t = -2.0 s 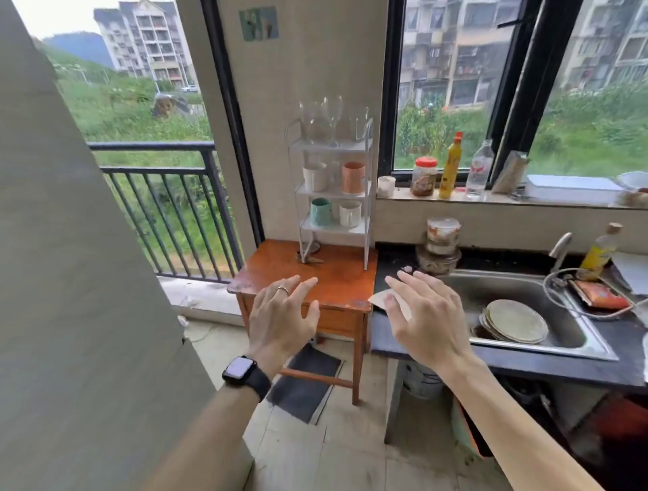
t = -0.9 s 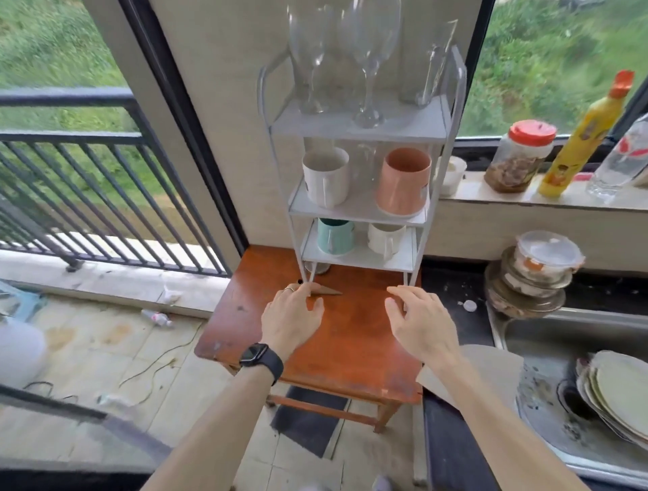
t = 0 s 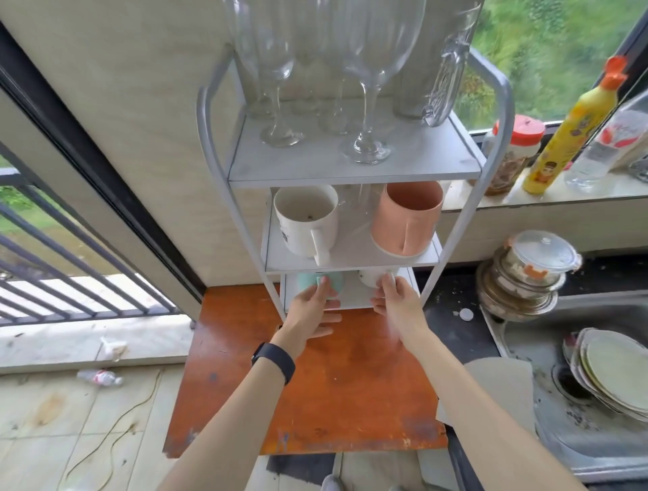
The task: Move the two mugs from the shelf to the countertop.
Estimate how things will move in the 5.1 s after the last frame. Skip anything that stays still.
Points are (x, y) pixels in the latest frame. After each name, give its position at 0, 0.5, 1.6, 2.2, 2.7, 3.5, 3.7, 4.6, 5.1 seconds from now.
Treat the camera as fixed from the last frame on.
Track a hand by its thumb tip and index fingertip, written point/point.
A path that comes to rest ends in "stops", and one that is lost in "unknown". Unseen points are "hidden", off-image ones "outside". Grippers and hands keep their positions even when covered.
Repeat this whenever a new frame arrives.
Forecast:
teal mug: (319, 280) (320, 294) outside hidden hidden hidden hidden hidden hidden
white mug with small print: (377, 277) (380, 287) outside hidden hidden hidden hidden hidden hidden
left hand: (326, 275)/(334, 289) (322, 304)/(325, 305) outside unknown
right hand: (385, 272)/(376, 286) (387, 296)/(382, 314) outside unknown

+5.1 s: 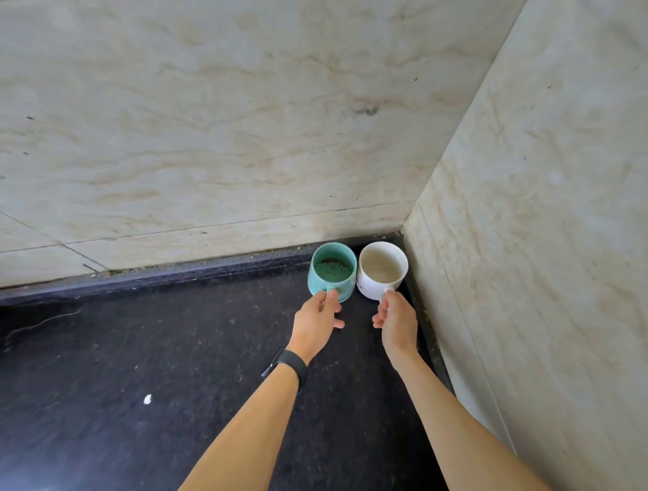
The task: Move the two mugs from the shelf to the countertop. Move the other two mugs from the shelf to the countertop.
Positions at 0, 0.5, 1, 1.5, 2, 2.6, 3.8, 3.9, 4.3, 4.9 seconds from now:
left hand: (333, 290)/(340, 301) (332, 291)/(340, 305) (333, 291)/(338, 304) (333, 303)/(342, 316) (338, 293)/(334, 303) (142, 420)/(144, 366) unknown
right hand: (389, 295)/(386, 313) (387, 284)/(375, 301) (384, 284)/(374, 293) (392, 287)/(387, 285) (391, 291)/(392, 285) (280, 425)/(271, 389) unknown

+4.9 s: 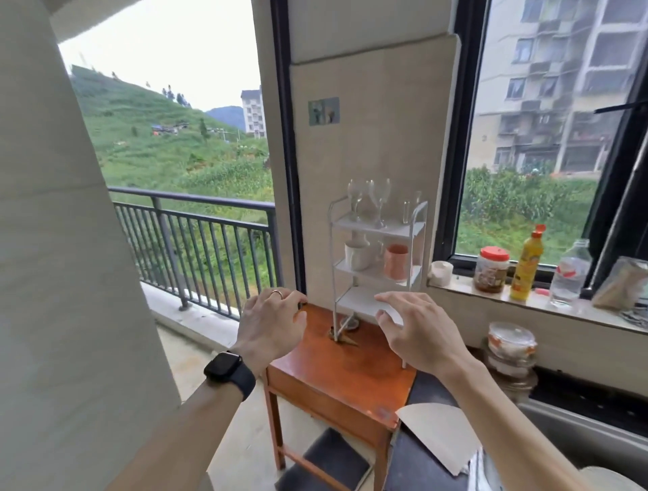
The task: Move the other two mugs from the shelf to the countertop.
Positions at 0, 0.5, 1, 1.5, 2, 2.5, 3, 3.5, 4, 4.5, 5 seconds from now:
white mug with dark print: (357, 254) (357, 254) (357, 254) (357, 255) (354, 257) (359, 273) (452, 345) outside hidden hidden hidden
salmon pink mug: (397, 261) (397, 261) (397, 261) (397, 259) (395, 262) (385, 284) (483, 390) hidden hidden hidden hidden
left hand: (303, 309)/(305, 296) (315, 284)/(320, 281) (348, 266)/(344, 264) (358, 250)/(358, 257) (348, 252)/(353, 263) (346, 272)/(354, 278) (437, 349)/(440, 368) outside unknown
right hand: (380, 311)/(375, 296) (360, 288)/(362, 281) (374, 269)/(383, 265) (384, 258)/(382, 261) (389, 261)/(381, 268) (381, 292)/(374, 301) (472, 406)/(451, 408) unknown

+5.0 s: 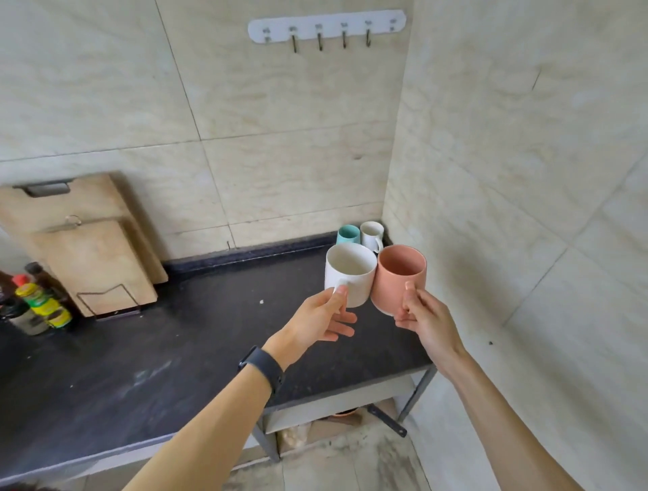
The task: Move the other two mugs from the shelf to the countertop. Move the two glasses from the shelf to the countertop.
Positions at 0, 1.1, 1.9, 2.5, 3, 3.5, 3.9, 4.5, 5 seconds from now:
white mug with dark print: (349, 273) (365, 248) (359, 247) (359, 248) (358, 248) (365, 231) hidden hidden hidden
salmon pink mug: (399, 278) (390, 250) (382, 246) (383, 245) (382, 245) (386, 230) hidden hidden hidden
left hand: (344, 283)/(346, 312) (366, 270)/(371, 281) (367, 269)/(372, 281) (366, 270)/(364, 275) (365, 275)/(359, 279) (286, 253)/(281, 247) (33, 462)/(16, 433) unknown
right hand: (408, 285)/(402, 313) (397, 267)/(397, 274) (390, 261)/(384, 268) (387, 261)/(385, 265) (388, 257)/(391, 267) (317, 231)/(315, 240) (147, 353)/(124, 352) unknown

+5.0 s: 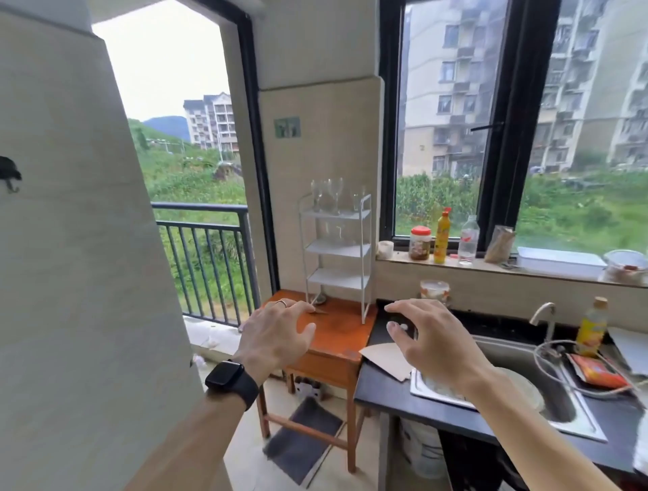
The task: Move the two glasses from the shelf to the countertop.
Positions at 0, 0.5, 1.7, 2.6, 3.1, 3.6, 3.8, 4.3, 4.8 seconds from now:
ribbed glass cup with handle: (329, 236) (329, 236) (329, 236) (322, 232) (321, 231) (321, 230) (319, 231) (340, 248) (451, 301)
smooth clear glass cup with handle: (345, 237) (345, 237) (345, 237) (342, 238) (340, 238) (338, 236) (337, 238) (359, 267) (485, 348)
left hand: (316, 322)/(315, 304) (303, 261)/(305, 256) (329, 244)/(336, 233) (325, 238)/(326, 241) (323, 231)/(325, 240) (321, 233)/(325, 241) (320, 236)/(323, 244) (338, 256)/(336, 267) (446, 312)/(443, 333)
right hand: (391, 324)/(385, 309) (353, 261)/(353, 255) (340, 247)/(339, 235) (339, 241)/(337, 241) (337, 230)/(335, 239) (336, 228)/(332, 239) (335, 233)/(332, 244) (353, 263)/(348, 275) (474, 341)/(456, 360)

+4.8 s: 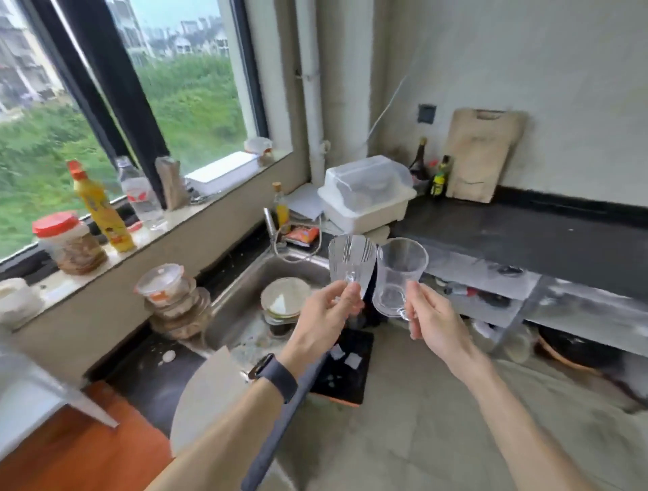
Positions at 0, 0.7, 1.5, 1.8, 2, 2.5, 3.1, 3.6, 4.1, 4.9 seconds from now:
ribbed glass cup with handle: (351, 264) outside outside outside outside (642, 215) (634, 204) (630, 202) (636, 201) (636, 201)
smooth clear glass cup with handle: (398, 276) outside outside outside outside outside outside stops
left hand: (357, 282)/(360, 305) outside outside outside outside (640, 225)/(645, 232) (633, 215)/(637, 220) (635, 212)/(635, 219) (638, 209)/(622, 213) (605, 139)/(585, 136)
right hand: (411, 280)/(412, 313) outside outside outside outside outside outside outside outside (635, 130)/(621, 133)

